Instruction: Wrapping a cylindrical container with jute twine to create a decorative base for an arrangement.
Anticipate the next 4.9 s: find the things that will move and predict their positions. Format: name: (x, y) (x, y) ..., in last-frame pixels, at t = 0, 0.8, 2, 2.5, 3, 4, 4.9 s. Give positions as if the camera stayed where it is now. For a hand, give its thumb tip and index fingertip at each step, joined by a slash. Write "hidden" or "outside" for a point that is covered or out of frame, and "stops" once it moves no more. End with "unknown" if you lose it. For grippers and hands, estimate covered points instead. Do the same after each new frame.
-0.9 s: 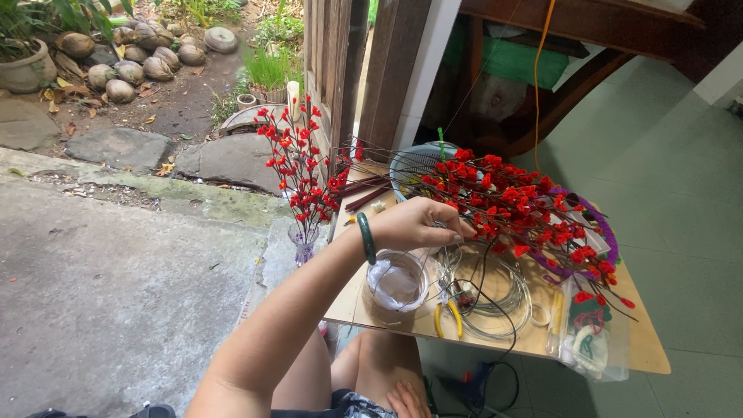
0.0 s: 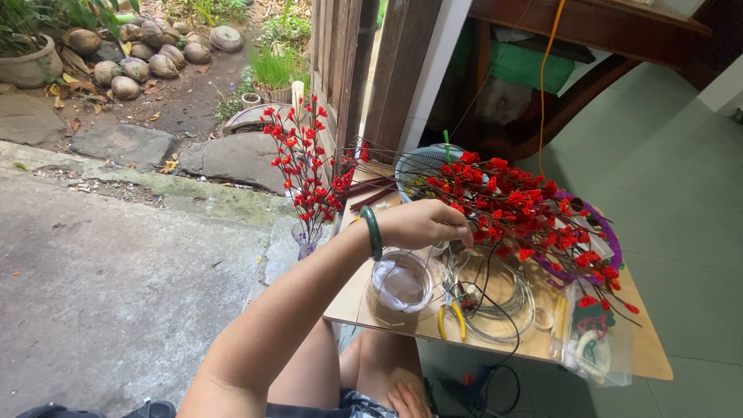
right hand: (376, 409)/(386, 391) (384, 285)/(472, 269) (388, 295)/(472, 272) outside/(372, 401) outside/(369, 402) (360, 417)/(368, 401) (360, 417)/(368, 400)

